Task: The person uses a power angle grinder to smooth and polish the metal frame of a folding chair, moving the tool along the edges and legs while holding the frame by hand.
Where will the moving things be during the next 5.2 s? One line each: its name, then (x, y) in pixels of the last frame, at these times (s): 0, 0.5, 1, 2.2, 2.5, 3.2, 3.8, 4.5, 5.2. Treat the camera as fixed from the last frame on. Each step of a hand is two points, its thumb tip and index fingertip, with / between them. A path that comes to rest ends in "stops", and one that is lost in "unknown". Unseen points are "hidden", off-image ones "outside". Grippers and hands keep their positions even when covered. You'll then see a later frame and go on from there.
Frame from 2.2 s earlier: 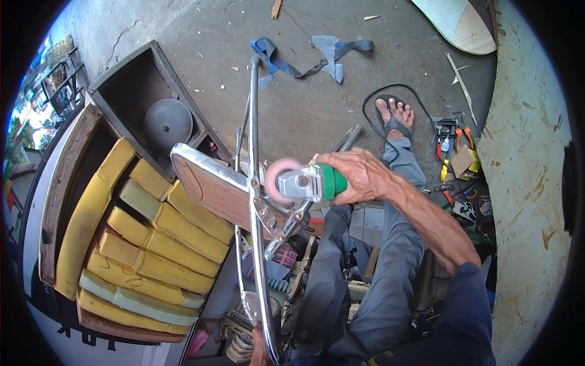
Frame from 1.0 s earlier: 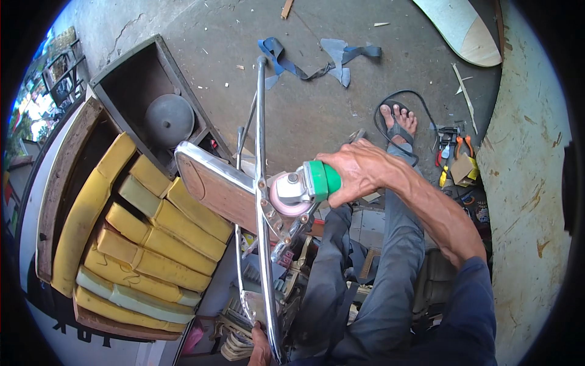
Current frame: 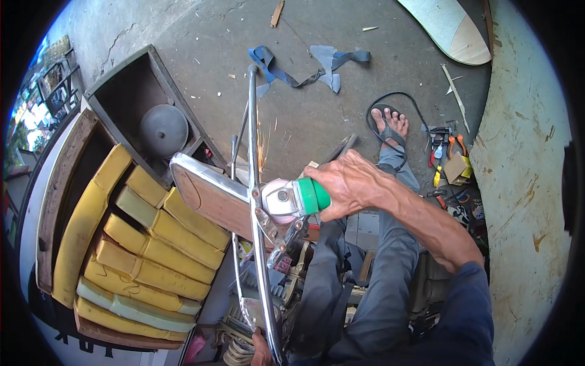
green angle grinder: (309, 196) (310, 198) (368, 212) (302, 232) (302, 234) (291, 224) (285, 247) (292, 242) (385, 285)
rusty metal folding chair: (238, 212) (238, 212) (245, 201) (247, 195) (260, 179) (255, 181) (238, 214) (247, 205) (227, 297)
left hand: (256, 328)/(266, 327) (255, 328)/(266, 329) (262, 328)/(274, 324) (291, 332)/(310, 322) (303, 325)/(319, 320) (299, 328)/(318, 323) (276, 329)/(292, 312) (285, 331)/(277, 321) outside
right hand: (326, 212)/(319, 179) (330, 209)/(319, 176) (375, 235)/(387, 205) (290, 249)/(323, 229) (291, 248)/(319, 232) (282, 240)/(312, 220) (295, 262)/(290, 238) (304, 257)/(294, 239) (373, 290)/(397, 283)

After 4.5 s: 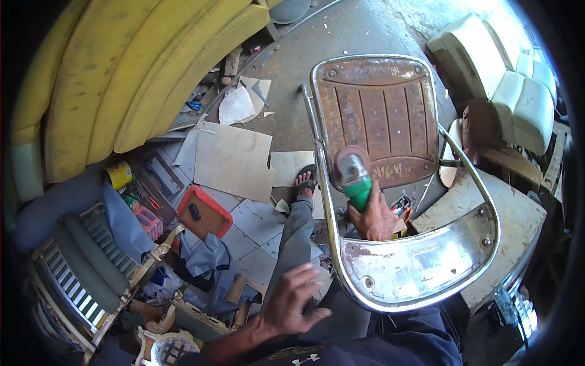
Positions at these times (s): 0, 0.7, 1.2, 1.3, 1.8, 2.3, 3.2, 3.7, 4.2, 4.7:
green angle grinder: (357, 188) (381, 274) (376, 252) (379, 253) (369, 228) (379, 209) (383, 213) (393, 219) (391, 223) (398, 232)
rusty metal folding chair: (377, 126) (432, 123) (441, 171) (428, 169) (423, 110) (422, 125) (421, 131) (417, 117) (426, 131) (423, 160)
left hand: (329, 308)/(325, 287) (506, 252)/(508, 248) (507, 257)/(530, 271) (500, 265)/(520, 278) (525, 239)/(535, 243) (513, 242)/(521, 248) (510, 247)/(517, 256) (520, 244)/(525, 239) (511, 252)/(531, 243) (334, 157)/(338, 148)
right hand: (357, 210)/(382, 184) (370, 279)/(388, 274) (365, 259)/(384, 250) (368, 260)/(387, 249) (362, 234)/(370, 220) (365, 215)/(379, 202) (373, 219)/(385, 206) (379, 223)/(393, 218) (380, 233)/(397, 224) (383, 237)/(399, 237)

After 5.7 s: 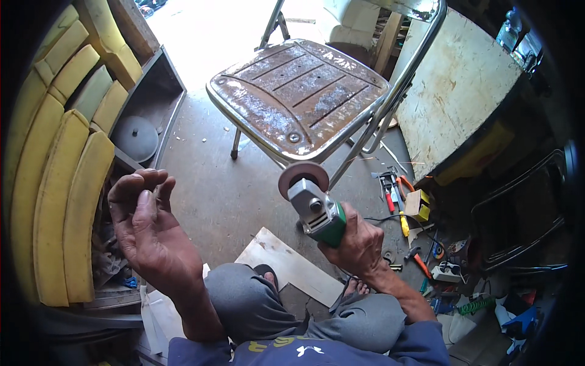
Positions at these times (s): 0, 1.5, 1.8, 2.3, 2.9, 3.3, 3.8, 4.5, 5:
green angle grinder: (324, 221) (326, 218) (330, 209) (333, 196) (340, 187) (344, 175) (314, 207) (348, 164) (347, 167)
left hand: (139, 201)/(132, 173) (145, 209)/(143, 185) (159, 202)/(161, 179) (184, 192)/(187, 173) (198, 192)/(199, 173) (186, 210)/(183, 189) (173, 230)/(169, 203) (179, 242)/(174, 215) (172, 246)/(155, 220)
right hand: (325, 238)/(343, 201) (316, 228)/(328, 200) (317, 230)/(327, 196) (325, 211)/(325, 191) (333, 194)/(331, 182) (332, 187)/(330, 178) (306, 220)/(323, 196) (335, 169)/(342, 159) (334, 179)/(348, 166)

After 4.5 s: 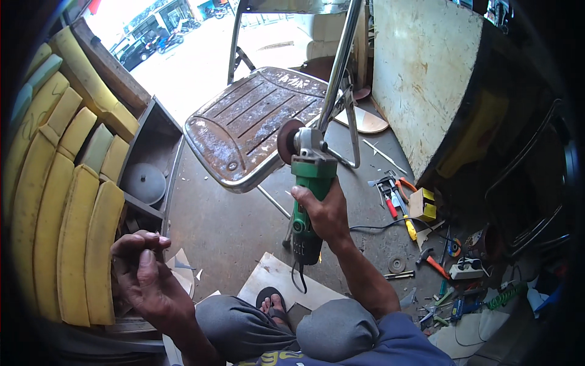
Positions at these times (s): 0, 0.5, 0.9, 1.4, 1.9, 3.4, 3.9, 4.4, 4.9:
green angle grinder: (313, 180) (311, 183) (304, 200) (299, 217) (334, 205) (259, 204) (347, 181) (370, 131) (362, 137)
rusty metal folding chair: (261, 121) (261, 121) (261, 121) (251, 130) (251, 132) (249, 134) (243, 135) (251, 134) (253, 134)
left hand: (144, 258)/(137, 240) (141, 262)/(129, 244) (160, 146)/(159, 146) (184, 146)/(191, 141) (205, 169)/(210, 162) (198, 199)/(217, 186) (196, 199)/(211, 190) stops
right hand: (296, 187)/(310, 176) (295, 197)/(315, 182) (282, 223)/(302, 202) (281, 237)/(306, 208) (313, 220)/(344, 196) (265, 232)/(290, 202) (340, 210)/(377, 180) (373, 163)/(393, 131) (369, 168)/(388, 138)

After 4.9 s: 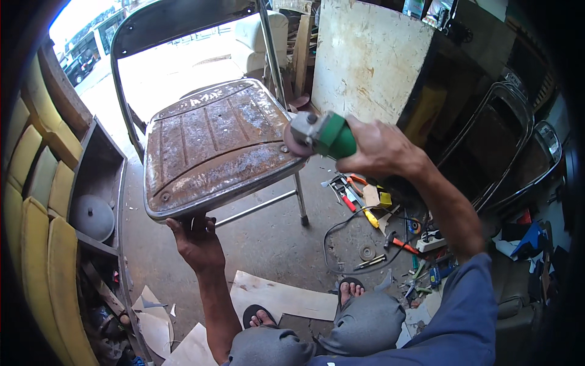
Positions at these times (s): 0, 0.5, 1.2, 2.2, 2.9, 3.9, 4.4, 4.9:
green angle grinder: (335, 136) (334, 201) (322, 199) (287, 227) (272, 206) (254, 193) stops
rusty metal folding chair: (221, 144) (217, 144) (215, 140) (175, 165) (160, 180) stops
left hand: (163, 221)/(180, 206) (143, 223)/(160, 213) (130, 218)/(147, 208) (111, 209)/(119, 201) (97, 222)/(109, 217) stops
right hand: (347, 163)/(356, 136) (323, 219)/(339, 192) (311, 218)/(324, 196) (286, 245)/(285, 224) (269, 224)/(275, 203) (250, 209)/(254, 186) (246, 203)/(248, 186) (247, 211)/(254, 187)

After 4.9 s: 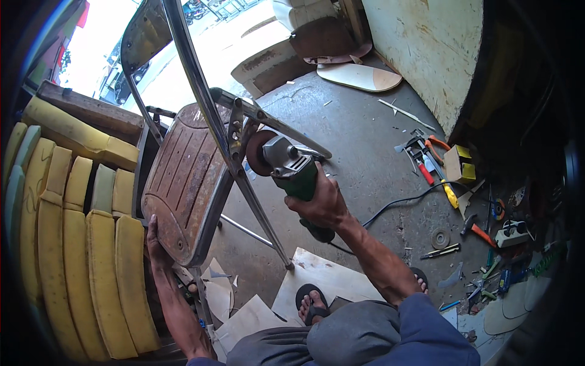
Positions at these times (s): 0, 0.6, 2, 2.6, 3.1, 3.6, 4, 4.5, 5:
green angle grinder: (297, 178) (290, 183) (295, 160) (315, 164) (312, 153) (335, 152) (332, 136) (329, 163) (337, 186)
rusty metal folding chair: (187, 178) (189, 179) (185, 179) (190, 179) (186, 179) (188, 179) (189, 178) (188, 184) (200, 172)
right hand: (288, 199)/(299, 168) (284, 199)/(300, 171) (306, 191)/(318, 160) (306, 187)/(325, 155) (306, 176)/(325, 151) (322, 161)/(339, 147) (319, 152)/(335, 139) (318, 174)/(337, 161) (342, 200)/(352, 173)

